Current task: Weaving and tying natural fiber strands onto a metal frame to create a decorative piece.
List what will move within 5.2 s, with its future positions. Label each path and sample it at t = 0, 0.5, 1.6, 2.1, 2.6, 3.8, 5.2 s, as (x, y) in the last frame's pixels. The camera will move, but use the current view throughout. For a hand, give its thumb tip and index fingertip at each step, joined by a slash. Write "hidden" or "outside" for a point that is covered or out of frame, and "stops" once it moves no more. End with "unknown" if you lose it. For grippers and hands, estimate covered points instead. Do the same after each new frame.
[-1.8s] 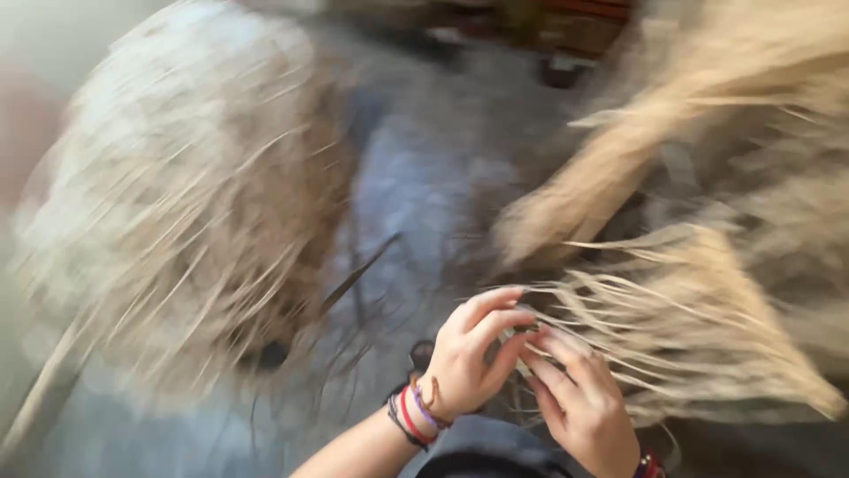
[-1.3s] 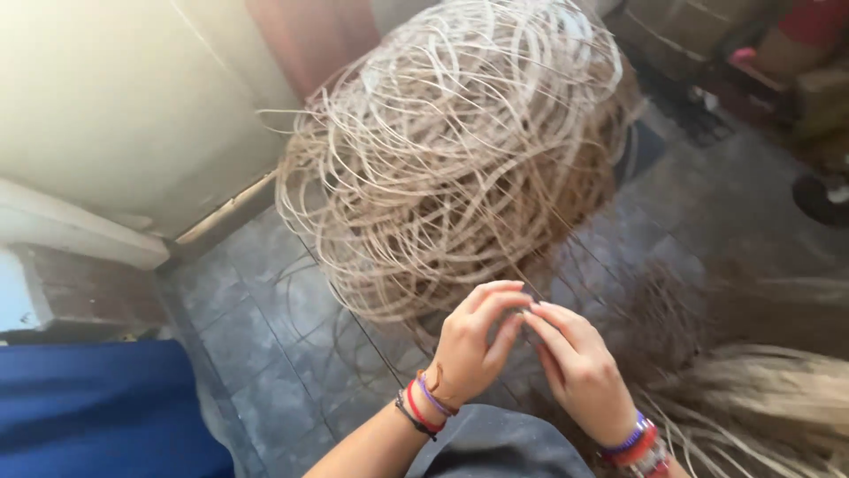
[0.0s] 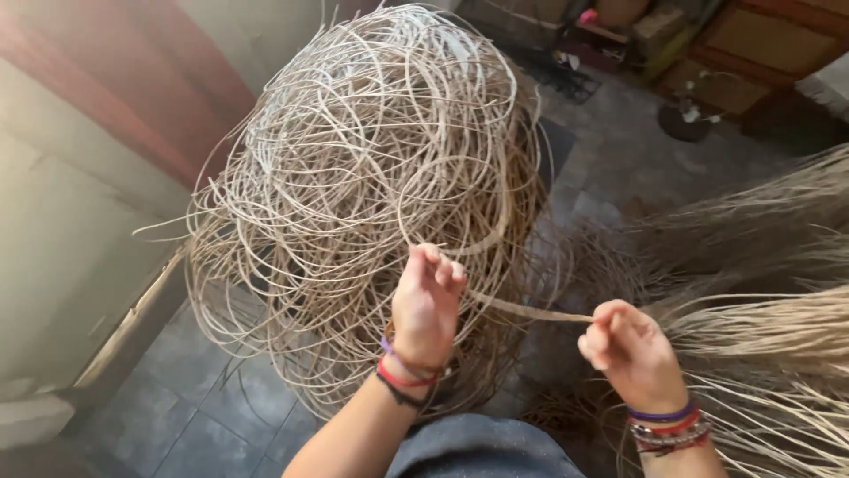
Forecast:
long tan fiber strand: (511, 307) (543, 315) (569, 299) (595, 336) (599, 326) (646, 384) outside
left hand: (427, 251)/(440, 266) (549, 371)/(575, 332) (545, 304)/(567, 278) (552, 309)/(577, 270) (573, 331)/(593, 291) (642, 340)/(643, 371) outside
right hand: (612, 323)/(587, 320) (581, 362)/(593, 403) (632, 335)/(627, 370) (626, 349)/(628, 382) (663, 342)/(659, 380) (697, 409)/(664, 418) outside

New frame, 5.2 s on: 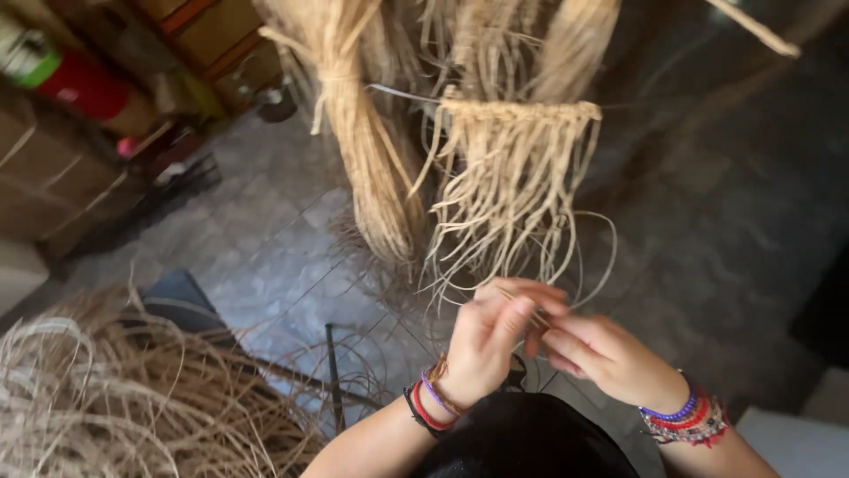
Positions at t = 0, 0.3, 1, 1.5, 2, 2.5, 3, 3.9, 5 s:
long tan fiber strand: (544, 319) (555, 308) (681, 280) (677, 250) (634, 217) (607, 211) (647, 164) (650, 156) (675, 147)
left hand: (522, 296)/(557, 305) (464, 243)/(496, 240) (585, 297)/(571, 276) (611, 285)/(590, 267) (601, 263)/(583, 220) (601, 246)/(577, 188) (611, 178)/(605, 172) (623, 170)/(622, 161) (719, 184)/(699, 189)
right hand: (548, 334)/(537, 355) (639, 354)/(619, 365) (790, 308)/(787, 325) (742, 252)/(740, 258) (679, 217)/(680, 221) (644, 208)/(641, 214) (709, 157)/(693, 177) (708, 156)/(703, 150) (696, 155)/(668, 145)

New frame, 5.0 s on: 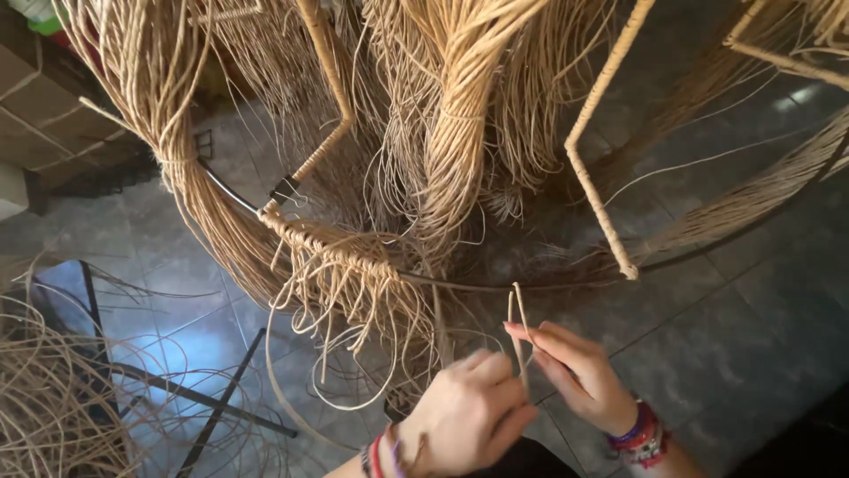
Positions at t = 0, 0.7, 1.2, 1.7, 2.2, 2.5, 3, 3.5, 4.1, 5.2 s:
long tan fiber strand: (517, 339) (465, 292) (520, 356) (533, 345) (520, 344) (521, 349) (526, 341) (511, 348) (490, 322) (453, 292)
left hand: (534, 406)/(516, 400) (519, 362)/(515, 346) (483, 364)/(473, 370) (524, 356)/(526, 349) (487, 371)/(501, 368) (521, 340)/(513, 321) (499, 355)/(498, 352) (483, 377)/(485, 337) (468, 360)/(480, 319) (423, 246)/(441, 255)
right hand: (539, 353)/(518, 329) (540, 337)/(530, 333) (546, 333)/(538, 330) (562, 329)/(546, 326) (555, 327)/(541, 319) (549, 330)/(538, 322) (544, 335)/(535, 326) (521, 354)/(515, 340) (515, 344)/(511, 331) (486, 338)/(488, 336)

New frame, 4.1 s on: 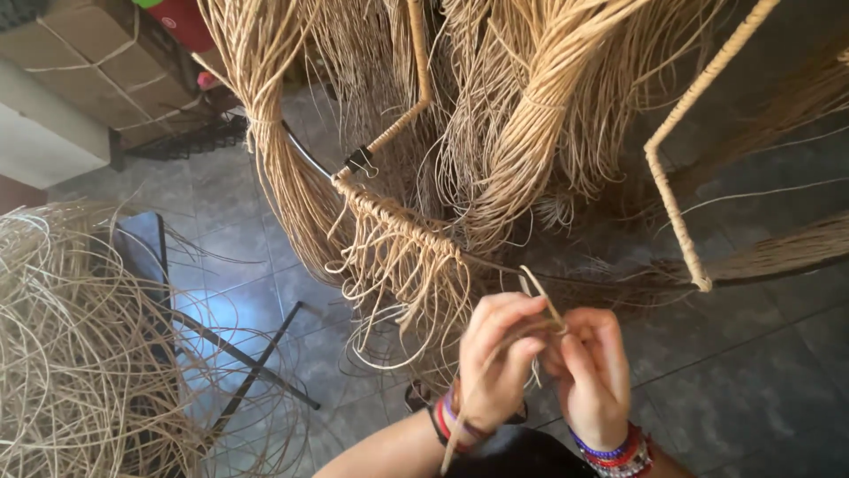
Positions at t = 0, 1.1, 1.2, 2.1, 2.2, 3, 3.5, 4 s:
long tan fiber strand: (547, 312) (512, 278) (513, 279) (512, 289) (512, 290) (509, 303) (464, 287) hidden
left hand: (527, 342)/(540, 306) (495, 226)/(509, 238) (495, 221)/(510, 233) (440, 178)/(458, 235) (450, 214)/(468, 267) (434, 305)/(444, 354) (458, 338)/(471, 328) (146, 418)/(160, 407)
right hand: (568, 339)/(563, 326) (535, 330)/(538, 329) (532, 330)/(533, 327) (528, 337)/(532, 374) (528, 338)/(527, 369) (533, 287)/(554, 289) (545, 280)/(551, 277) (206, 415)/(181, 396)

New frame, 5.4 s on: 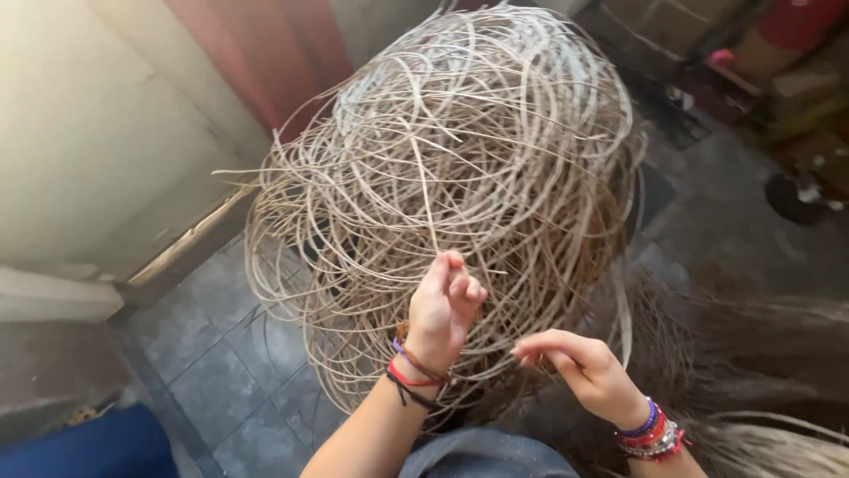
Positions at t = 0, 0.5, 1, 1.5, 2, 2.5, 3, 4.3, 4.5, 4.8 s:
long tan fiber strand: (435, 246) (494, 304) (578, 358) (550, 338) (563, 325) (573, 367) (582, 377) (612, 387) (610, 387) (630, 397)
left hand: (445, 256)/(460, 264) (519, 318)/(538, 333) (585, 416)/(590, 389) (636, 408)/(613, 423) (595, 406)/(605, 350) (578, 333)/(592, 337) (548, 339)/(560, 350) (606, 359)/(615, 380) (558, 292)/(567, 312) (636, 360)/(661, 376)
right hand: (547, 351)/(522, 344) (574, 367)/(528, 369) (581, 366)/(576, 393) (590, 353)/(570, 320) (595, 363)/(586, 388) (601, 383)/(588, 405) (636, 399)/(613, 410) (639, 409)/(618, 400) (650, 428)/(626, 421) (640, 439)/(611, 431)

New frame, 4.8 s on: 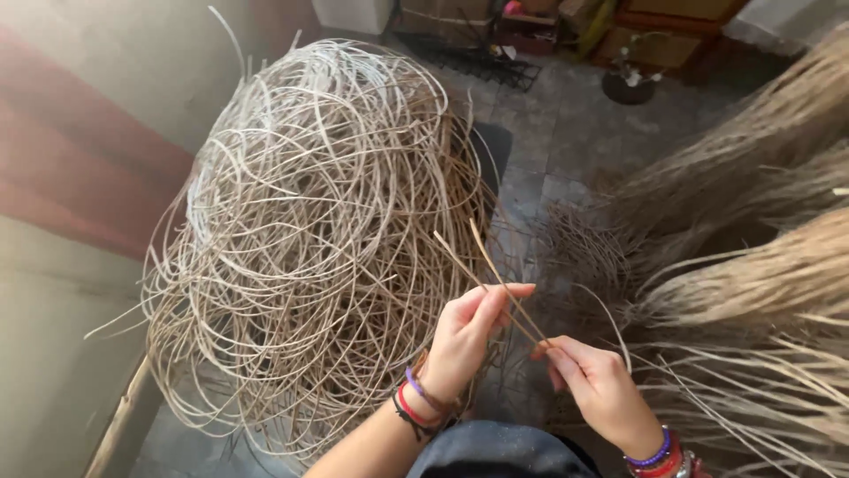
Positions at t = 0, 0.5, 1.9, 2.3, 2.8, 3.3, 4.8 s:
long tan fiber strand: (524, 323) (631, 390) outside outside outside outside outside
left hand: (502, 292)/(531, 292) (623, 354)/(638, 374) outside outside outside outside outside
right hand: (553, 352)/(533, 359) (655, 429)/(627, 424) outside outside outside outside outside

